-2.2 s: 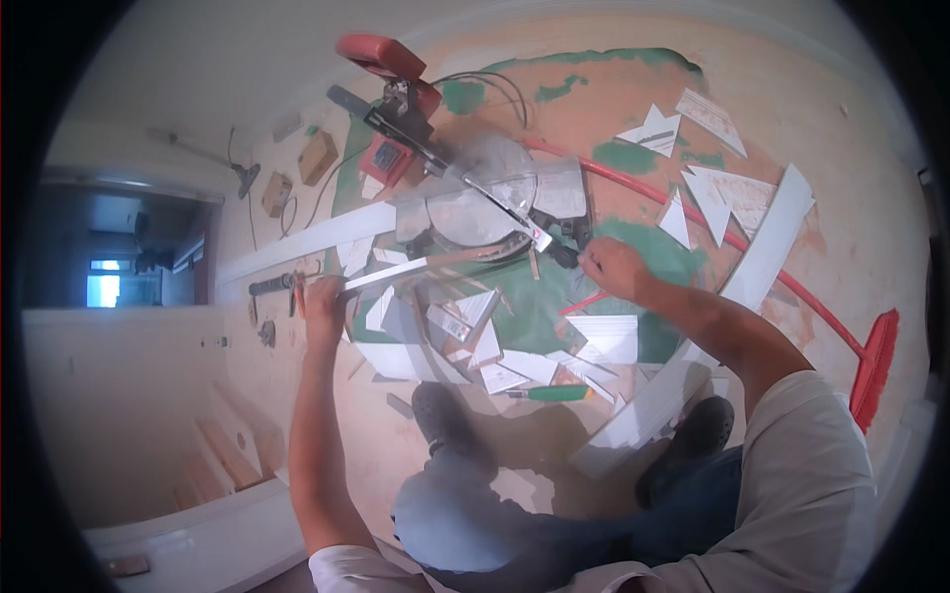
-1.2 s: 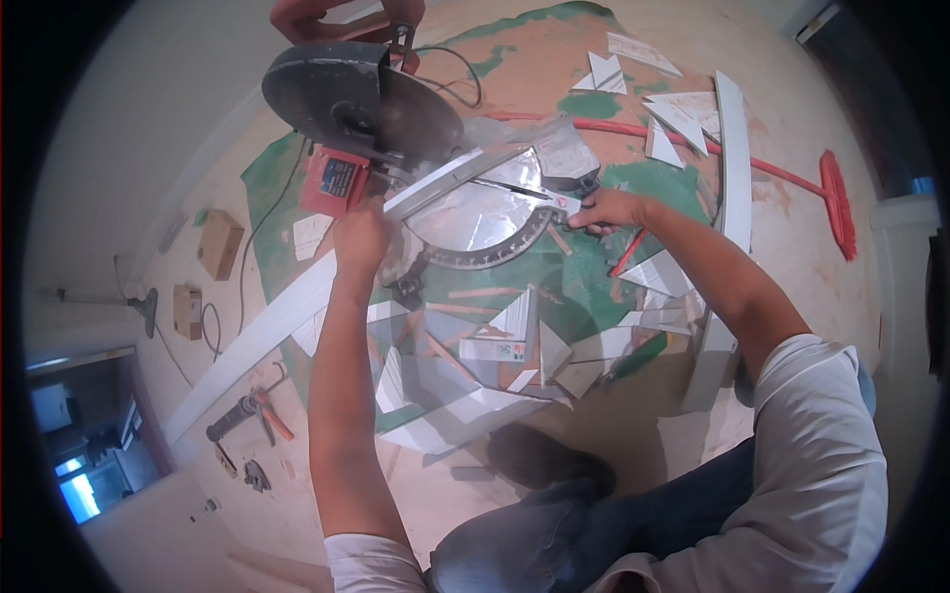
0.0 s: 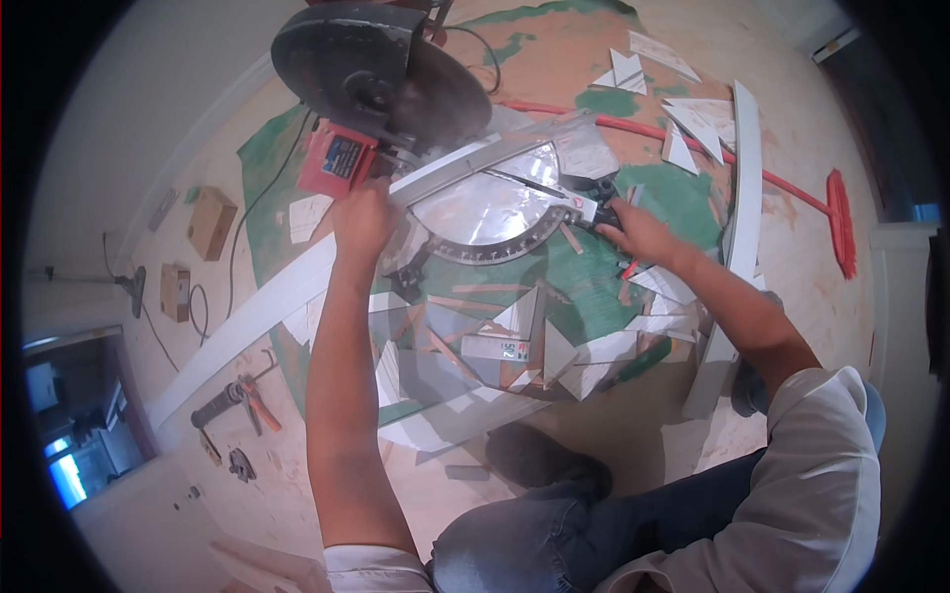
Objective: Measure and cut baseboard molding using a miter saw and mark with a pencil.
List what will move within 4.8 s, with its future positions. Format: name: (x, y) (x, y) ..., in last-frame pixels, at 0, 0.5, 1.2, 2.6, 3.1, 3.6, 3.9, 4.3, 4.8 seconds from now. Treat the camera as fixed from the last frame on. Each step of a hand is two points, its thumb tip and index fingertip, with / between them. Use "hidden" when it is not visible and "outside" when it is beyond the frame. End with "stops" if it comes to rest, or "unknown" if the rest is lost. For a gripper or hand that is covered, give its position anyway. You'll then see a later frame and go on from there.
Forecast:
red and silver miter saw: (445, 156) (448, 153) (452, 150) (491, 144) (493, 139) hidden hidden hidden hidden
left hand: (389, 203)/(387, 192) (387, 202)/(387, 193) (402, 206)/(391, 192) (402, 199)/(394, 188) (401, 202)/(398, 192) (410, 207)/(394, 192) stops
right hand: (598, 232)/(606, 213) (609, 230)/(608, 200) (581, 211)/(607, 240) (436, 273)/(456, 290) (456, 277)/(458, 281) unknown

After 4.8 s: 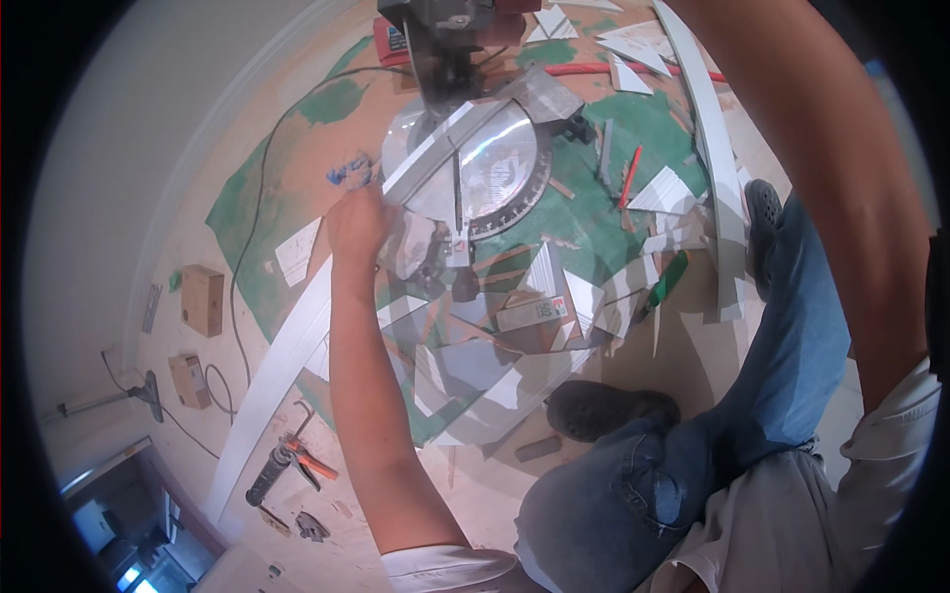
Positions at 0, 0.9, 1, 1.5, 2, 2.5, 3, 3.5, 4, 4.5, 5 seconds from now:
short white baseboard piece: (425, 151) (419, 159) (417, 159) (417, 156) (413, 157) (414, 157) (413, 160) stops

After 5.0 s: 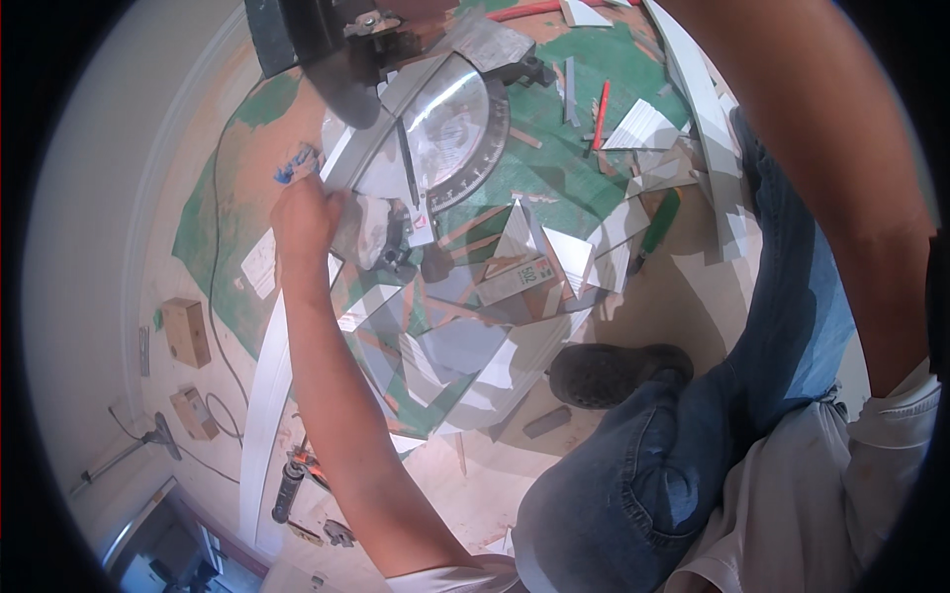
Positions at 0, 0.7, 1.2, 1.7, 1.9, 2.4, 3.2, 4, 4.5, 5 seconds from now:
red and silver miter saw: hidden hidden (397, 90) (398, 88) (399, 93) (399, 93) (394, 76) (379, 96) stops
short white baseboard piece: (352, 145) (351, 146) (350, 146) (350, 148) (349, 149) (349, 150) (361, 161) (433, 372) stops
small white mitered baseboard offcut: hidden hidden hidden hidden hidden hidden (445, 90) (436, 111) (522, 146) (528, 213)
left hand: (345, 192)/(317, 193) (345, 193)/(317, 191) (343, 192)/(316, 192) (344, 194)/(316, 190) (344, 192)/(317, 190) (346, 193)/(318, 189) (350, 204)/(329, 193) (452, 391)/(436, 395) (458, 405)/(445, 405) (564, 266)/(540, 251)

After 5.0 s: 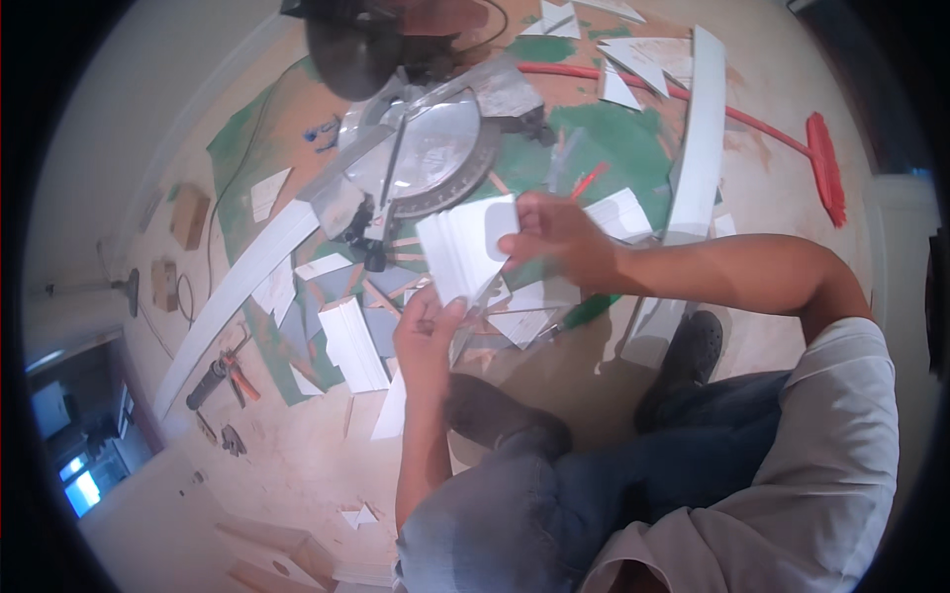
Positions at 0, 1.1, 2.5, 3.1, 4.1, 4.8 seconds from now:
small white mitered baseboard offcut: (468, 249) (526, 357) (518, 372) (541, 361) (546, 354) (546, 350)
long white baseboard: (696, 185) (703, 189) (799, 176) (784, 130) (581, 49) (551, 30)
red carpenter pencil: (585, 184) (695, 182) (798, 161) (829, 239) (662, 35) (534, 64)
left hand: (456, 302)/(450, 283) (512, 367)/(505, 342) (510, 375)/(508, 349) (526, 368)/(527, 344) (514, 369)/(512, 355) (503, 375)/(503, 363)
right hand: (503, 244)/(504, 234) (707, 200)/(711, 196) (788, 166)/(786, 164) (819, 240)/(822, 240) (674, 32)/(666, 29) (537, 56)/(532, 42)

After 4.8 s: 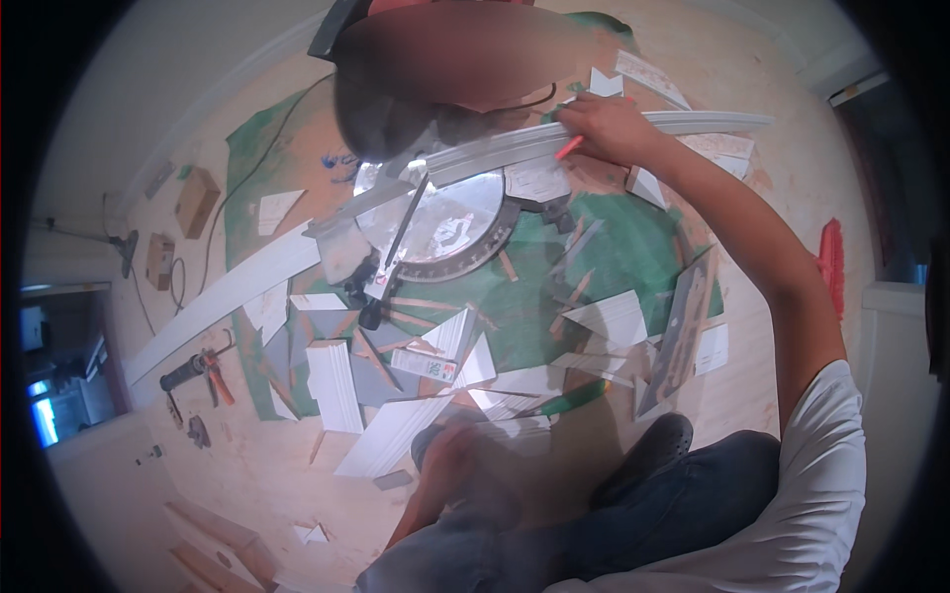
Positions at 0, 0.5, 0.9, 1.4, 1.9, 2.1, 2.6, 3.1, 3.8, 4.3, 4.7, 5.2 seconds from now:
red and silver miter saw: (430, 160) (430, 160) (430, 160) (421, 157) (423, 161) (423, 162) (428, 163) (430, 173) (426, 190) (416, 187) (425, 184) (426, 158)
red carpenter pencil: (572, 145) (537, 150) (528, 151) (518, 152) (513, 153) (512, 152) (512, 151) (514, 151) (524, 147) (523, 148) (521, 148) (510, 155)
left hand: (474, 445)/(476, 434) (445, 454)/(448, 442) (193, 437)/(191, 408) outside outside outside outside outside (415, 180)/(409, 113) (406, 253)/(387, 191) (460, 46)/(472, 43) outside
right hand: (577, 137)/(575, 122) (547, 131)/(544, 120) (537, 132)/(534, 123) (529, 133)/(521, 123) (519, 135)/(518, 128) (521, 137)/(518, 131) (526, 135)/(525, 129) (530, 136)/(527, 128) (543, 138)/(542, 127) (540, 135)/(539, 124) (539, 136)/(534, 128) (527, 138)/(520, 132)

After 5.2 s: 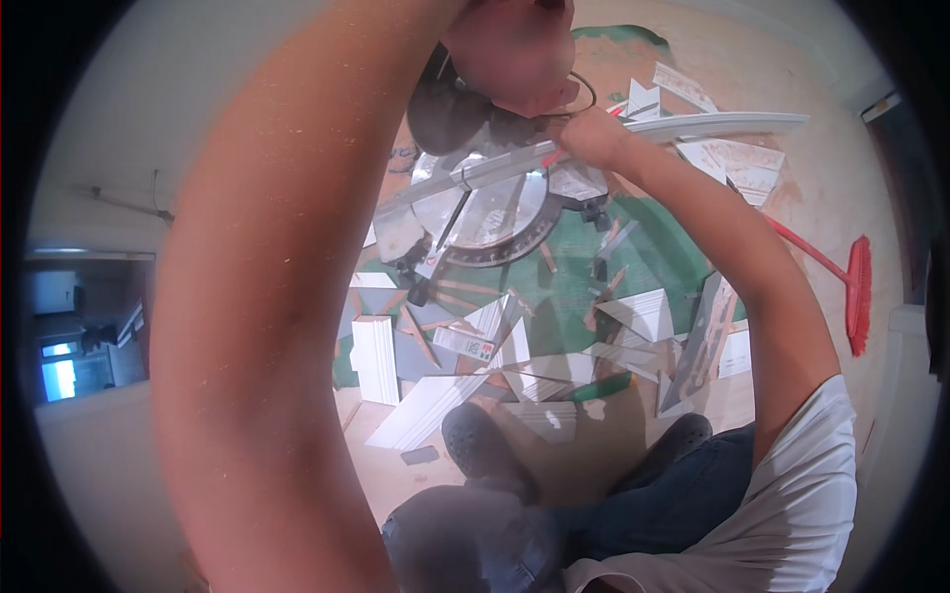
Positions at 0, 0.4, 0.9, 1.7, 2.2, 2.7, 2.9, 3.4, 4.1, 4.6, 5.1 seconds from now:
red and silver miter saw: (478, 156) (479, 154) (487, 177) (487, 177) (487, 177) (487, 177) (487, 177) (487, 177) (492, 158) stops
small white mitered baseboard offcut: (545, 421) (545, 421) (500, 333) (482, 370) (550, 423) (537, 435) (537, 435) (537, 435) hidden hidden hidden
long white baseboard: (638, 133) (664, 149) (671, 292) (648, 333) (830, 116) (724, 205) (566, 314) (364, 333) (344, 242) (333, 240) (326, 238)
red carpenter pencil: (554, 157) (581, 182) (643, 301) (636, 325) (663, 321) (734, 310) (802, 298) (501, 353) (444, 275) stops
left hand: outside outside (500, 359)/(518, 359) (457, 359)/(493, 374) (537, 411)/(528, 403) (349, 456)/(320, 442) (418, 458)/(347, 387) (327, 366)/(315, 359) (322, 270)/(317, 258) (312, 260)/(310, 250) (373, 219)/(381, 202)
right hand: (569, 143)/(563, 136) (598, 171)/(592, 162) (672, 301)/(659, 282) (663, 335)/(652, 313) (813, 223)/(801, 168) unknown

